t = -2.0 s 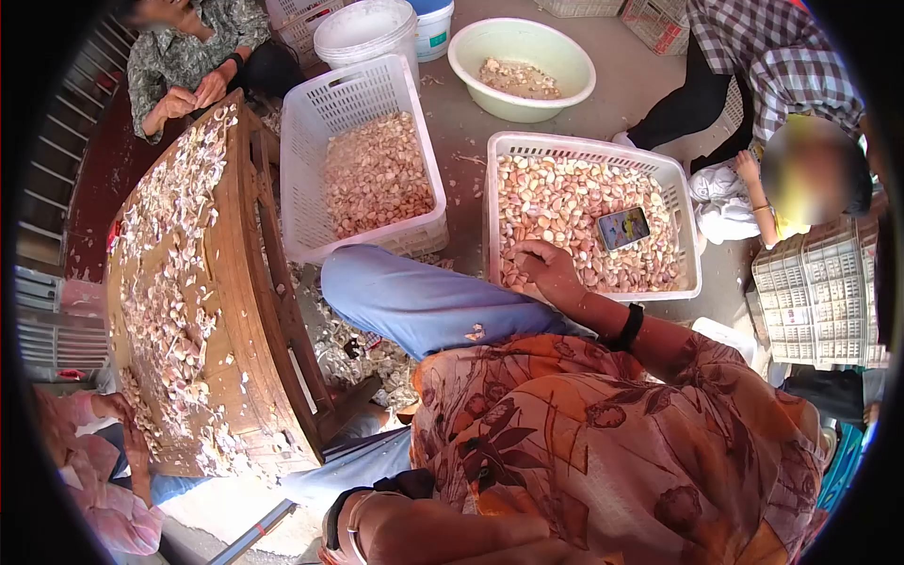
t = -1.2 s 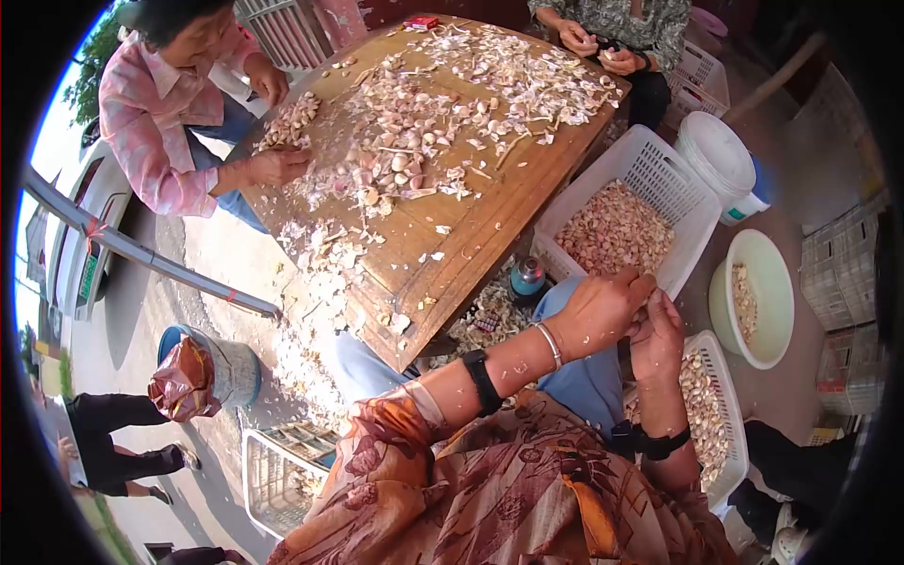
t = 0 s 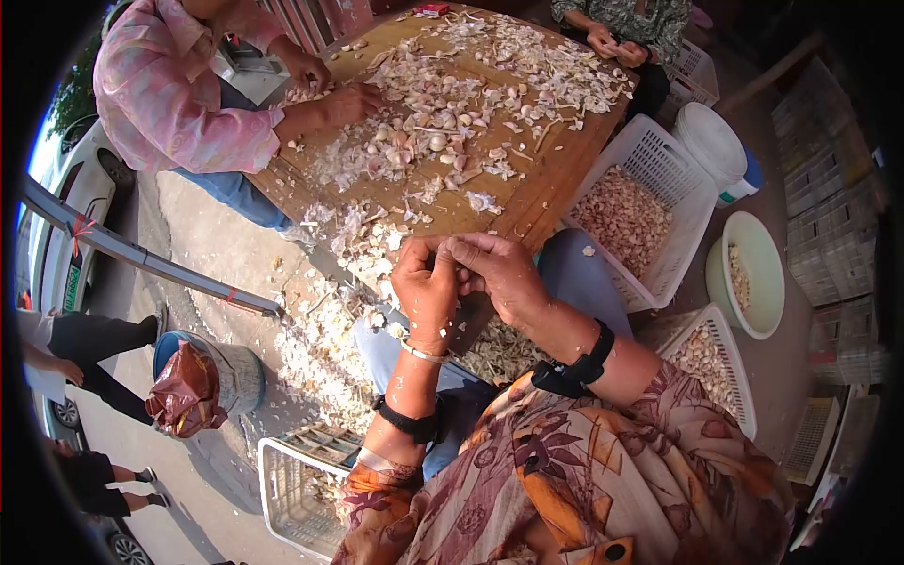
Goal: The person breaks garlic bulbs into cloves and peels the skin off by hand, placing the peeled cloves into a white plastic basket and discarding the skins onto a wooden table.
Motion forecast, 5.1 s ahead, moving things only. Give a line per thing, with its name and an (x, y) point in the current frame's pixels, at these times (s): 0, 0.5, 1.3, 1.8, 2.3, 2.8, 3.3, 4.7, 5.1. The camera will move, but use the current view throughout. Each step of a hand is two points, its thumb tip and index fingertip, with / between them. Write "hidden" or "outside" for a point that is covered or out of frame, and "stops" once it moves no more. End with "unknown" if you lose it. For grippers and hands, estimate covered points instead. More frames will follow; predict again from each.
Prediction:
white garlic clove: hidden hidden hidden (587, 404) (700, 301) hidden hidden hidden hidden
left hand: (449, 240)/(449, 242) (393, 171)/(387, 170) (443, 183)/(437, 177) (585, 408)/(582, 364) (697, 308)/(697, 286) (594, 291)/(594, 288) (461, 139)/(452, 142) (551, 319)/(543, 301) (663, 499)/(657, 493)
right hand: (458, 242)/(447, 246) (649, 171)/(648, 164) (453, 163)/(449, 157) (475, 174)/(472, 171) (741, 241)/(724, 219) (805, 432)/(794, 448) (775, 334)/(764, 333) (695, 253)/(691, 231) (646, 263)/(645, 257)

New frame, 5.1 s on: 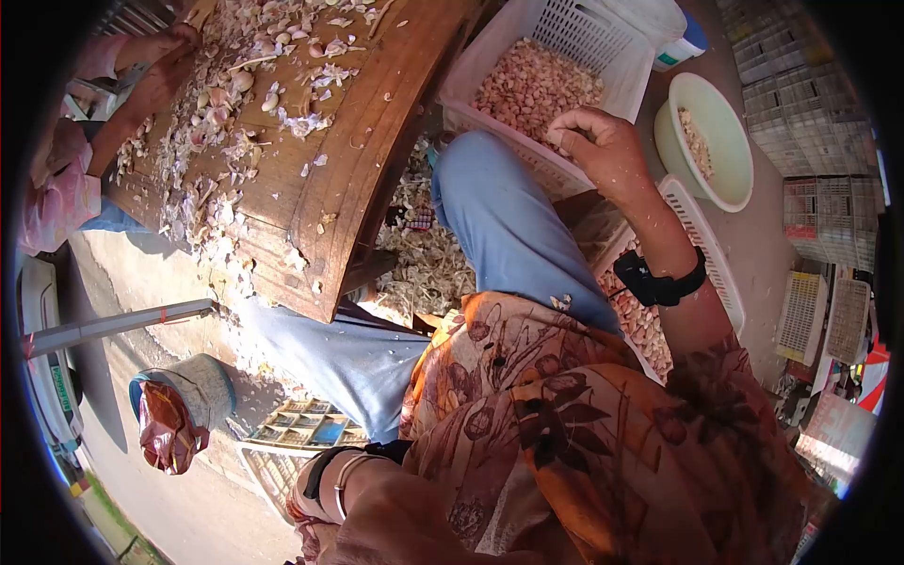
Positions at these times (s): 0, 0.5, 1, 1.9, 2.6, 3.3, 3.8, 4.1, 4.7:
garlic piece with loose skin: hidden hidden hidden hidden hidden hidden hidden (279, 112) (261, 80)
left hand: outside outside (433, 563)/(404, 561) (179, 125)/(187, 111) (176, 147)/(181, 129) (191, 99)/(204, 92) (225, 83)/(238, 78) (196, 106)/(201, 99) (237, 76)/(254, 74)
right hand: (553, 136)/(553, 128) (509, 187)/(524, 178) (520, 180)/(538, 175) (250, 50)/(241, 49) (268, 28)/(267, 29) (220, 82)/(208, 81) (264, 45)/(253, 50) (280, 83)/(275, 77) (256, 82)/(258, 70)

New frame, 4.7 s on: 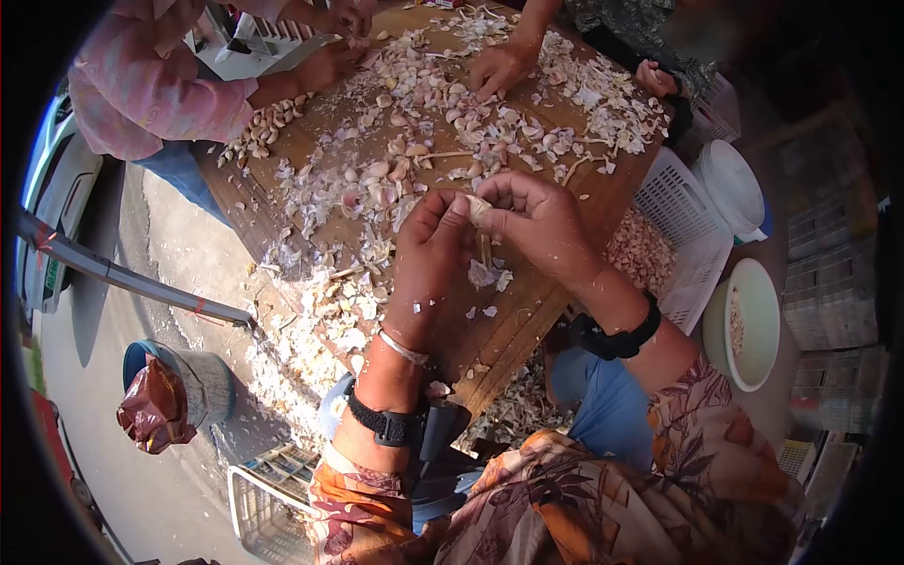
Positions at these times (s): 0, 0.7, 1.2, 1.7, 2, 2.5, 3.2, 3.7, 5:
handful of garlic cloves: hidden hidden hidden (478, 241) (467, 238) (456, 218) (444, 225) (431, 222) (450, 229)
garlic piece with loose skin: (477, 210) (507, 235) (533, 257) hidden hidden hidden hidden hidden hidden
garlic clove: hidden hidden hidden hidden hidden (568, 231) (490, 274) hidden hidden
left hand: (467, 199)/(478, 204) (552, 272)/(548, 240) (546, 256)/(533, 221) (463, 212)/(482, 207) (450, 209)/(461, 205) (434, 196)/(451, 191) (408, 194)/(432, 185) (398, 195)/(410, 191) (425, 200)/(436, 197)
right hand: (480, 217)/(481, 200) (692, 312)/(650, 315) (563, 242)/(560, 224) (550, 180)/(546, 172) (512, 184)/(512, 162) (581, 222)/(536, 245) (492, 266)/(457, 254) (479, 156)/(472, 151) (434, 140)/(431, 132)

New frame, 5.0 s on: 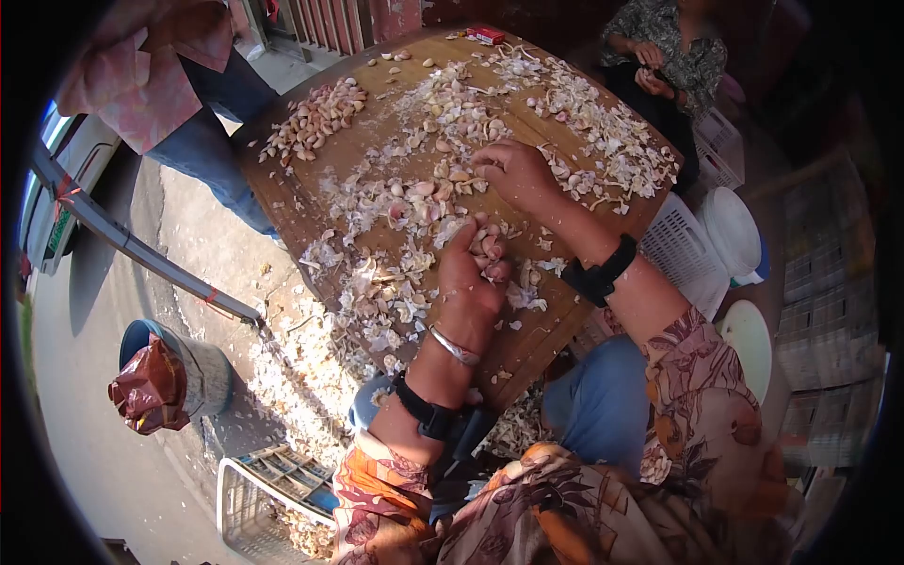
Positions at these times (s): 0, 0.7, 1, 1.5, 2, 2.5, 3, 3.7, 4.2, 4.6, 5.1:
handful of garlic cloves: (489, 249) (478, 241) (463, 241) (436, 231) (443, 231) (492, 249) (444, 242) (514, 268) hidden hidden hidden
left hand: (470, 220)/(479, 219) (456, 214)/(466, 214) (434, 210)/(455, 208) (405, 211)/(423, 202) (413, 210)/(429, 202) (468, 218)/(484, 214) (409, 223)/(435, 214) (501, 229)/(508, 228) (715, 296)/(713, 294) (632, 215)/(628, 211) (561, 196)/(549, 188)
right hand: (482, 169)/(479, 161) (635, 454)/(578, 473) (477, 299)/(449, 262) (442, 167)/(434, 167) (490, 173)/(476, 167) (606, 514)/(597, 538) (460, 186)/(452, 176) (515, 223)/(510, 218) (720, 290)/(719, 289) (714, 243)/(706, 240) (635, 217)/(625, 218)

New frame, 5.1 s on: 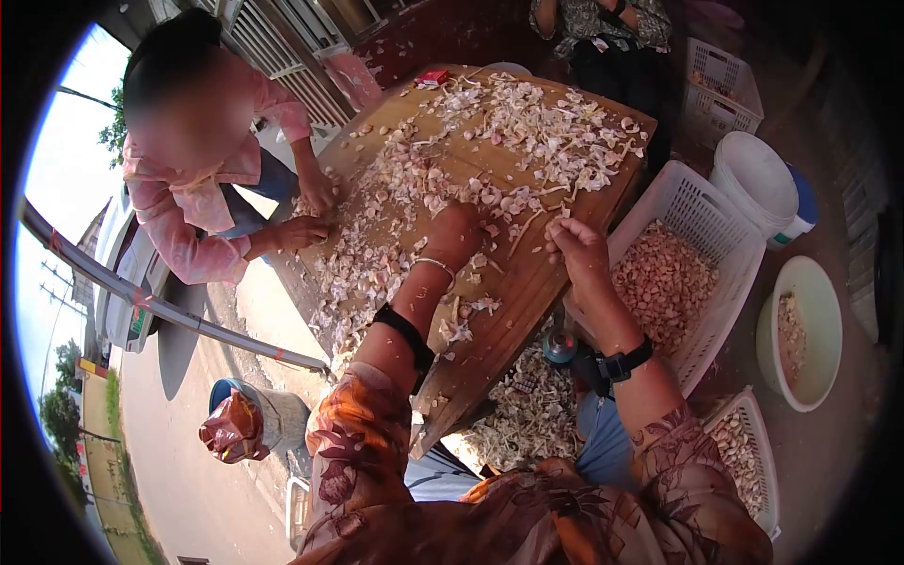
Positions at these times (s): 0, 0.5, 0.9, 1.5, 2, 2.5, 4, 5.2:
handful of garlic cloves: hidden hidden hidden (420, 283) (427, 298) (399, 310) (419, 284) (409, 284)
left hand: (485, 226)/(475, 221) outside (330, 462)/(346, 447) (401, 268)/(406, 262) (412, 276)/(415, 271) (383, 272)/(402, 266) (405, 269)/(412, 262) (393, 267)/(400, 263)
right hand: (552, 226)/(547, 229) (551, 235)/(545, 239) (523, 203)/(525, 202) (490, 195)/(494, 190) (324, 394)/(321, 404) (383, 288)/(383, 276) (446, 227)/(442, 218) (427, 204)/(420, 205)

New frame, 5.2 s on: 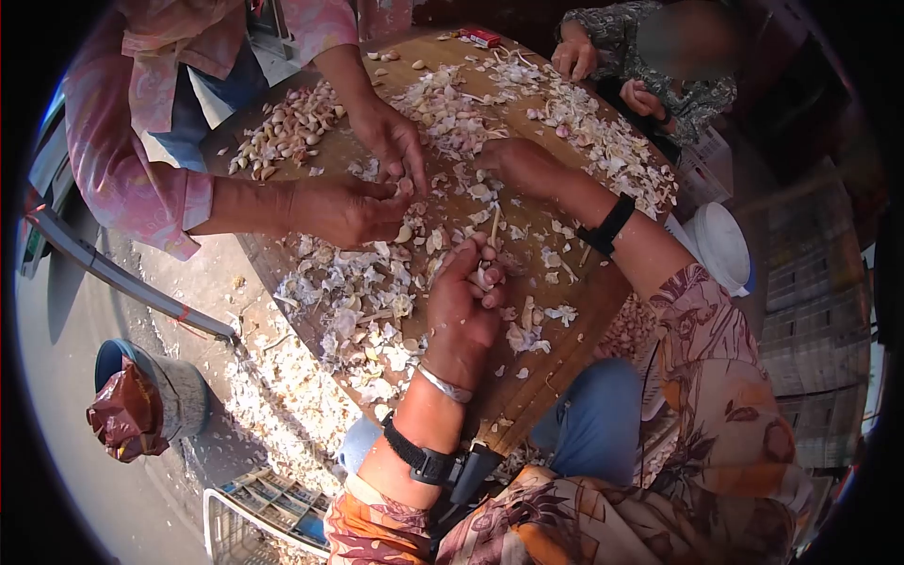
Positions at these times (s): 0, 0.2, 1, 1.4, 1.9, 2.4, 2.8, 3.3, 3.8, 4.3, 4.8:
right hand: (494, 172)/(482, 170) (492, 181)/(488, 174) (518, 213)/(510, 197) (513, 174)/(506, 167) (483, 148)/(464, 141) (640, 552)/(590, 558) outside (557, 176)/(554, 171) (564, 189)/(557, 184) (597, 244)/(580, 232) (791, 511)/(770, 550)

